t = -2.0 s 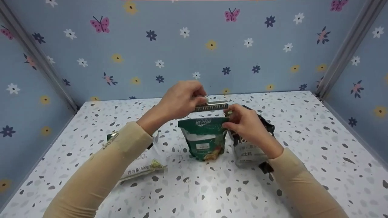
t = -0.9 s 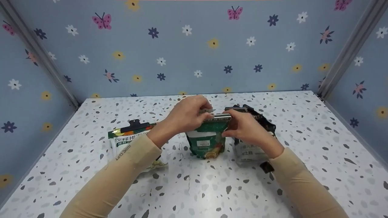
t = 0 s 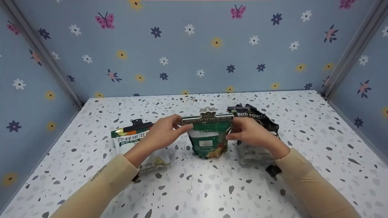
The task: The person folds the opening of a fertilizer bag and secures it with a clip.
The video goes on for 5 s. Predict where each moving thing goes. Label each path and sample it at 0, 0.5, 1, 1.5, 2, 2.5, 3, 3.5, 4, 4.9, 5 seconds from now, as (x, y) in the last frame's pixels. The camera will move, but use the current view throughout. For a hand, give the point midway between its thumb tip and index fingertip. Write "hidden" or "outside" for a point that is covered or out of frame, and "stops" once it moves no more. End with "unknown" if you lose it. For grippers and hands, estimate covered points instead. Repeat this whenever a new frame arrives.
green fertilizer pouch with fruit picture: (208, 138) (208, 139) (207, 139) (204, 140) (202, 139) (202, 140) (201, 141) (201, 143) (200, 143) (208, 145) (208, 145)
metal clip with piano-key pattern: (207, 119) (208, 119) (207, 117) (204, 114) (201, 116) (201, 117) (200, 121) (201, 124) (200, 124) (187, 125) (187, 125)
left hand: (185, 121) (193, 136) (192, 136) (190, 136) (187, 134) (188, 134) (187, 135) (187, 136) (184, 136) (224, 116) (228, 113)
right hand: (221, 132) (217, 134) (217, 136) (214, 137) (212, 138) (211, 138) (210, 137) (210, 138) (213, 139) (264, 110) (268, 108)

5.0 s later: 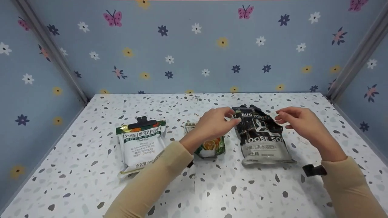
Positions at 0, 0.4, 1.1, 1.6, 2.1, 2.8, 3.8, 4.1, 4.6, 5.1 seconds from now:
black and silver Bud Power bag: (262, 134) (262, 134) (262, 135) (262, 135) (264, 135) (266, 134) (267, 127) stops
left hand: (233, 113) (234, 102) (240, 99) (242, 106) (240, 104) (236, 98) (241, 90) (243, 90) (243, 95) (247, 97)
right hand: (273, 109) (276, 113) (271, 120) (271, 122) (277, 118) (282, 117) (290, 114) (292, 114) (293, 118) (290, 119)

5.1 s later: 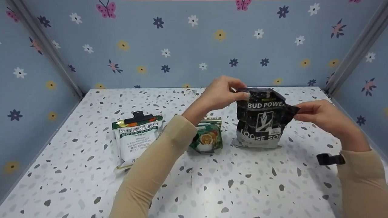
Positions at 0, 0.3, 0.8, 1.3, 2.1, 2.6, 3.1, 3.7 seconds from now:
left hand: (244, 90) (256, 91) (273, 92) (271, 93) (272, 96) (271, 96) (271, 97) (273, 101)
right hand: (288, 113) (288, 107) (278, 107) (277, 104) (274, 104) (278, 112) (280, 116) (279, 108)

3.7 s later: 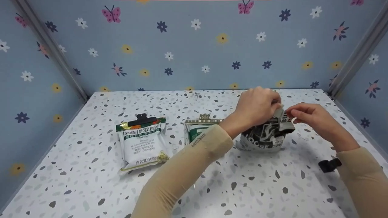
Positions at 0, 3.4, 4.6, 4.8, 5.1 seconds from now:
left hand: (276, 103) (271, 103) (270, 103) (270, 102) (271, 96)
right hand: (282, 111) (268, 108) (288, 109) (284, 109) (281, 109)

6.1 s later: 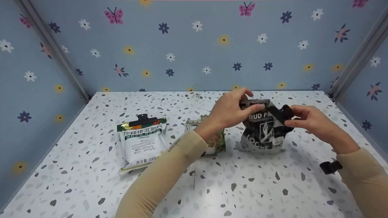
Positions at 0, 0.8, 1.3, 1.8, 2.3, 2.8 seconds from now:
black bulldog clip: (279, 114) (280, 112) (282, 109) (281, 108) (276, 110) (271, 114)
left hand: (253, 100) (242, 121) (243, 115) (242, 115) (239, 120) (236, 119)

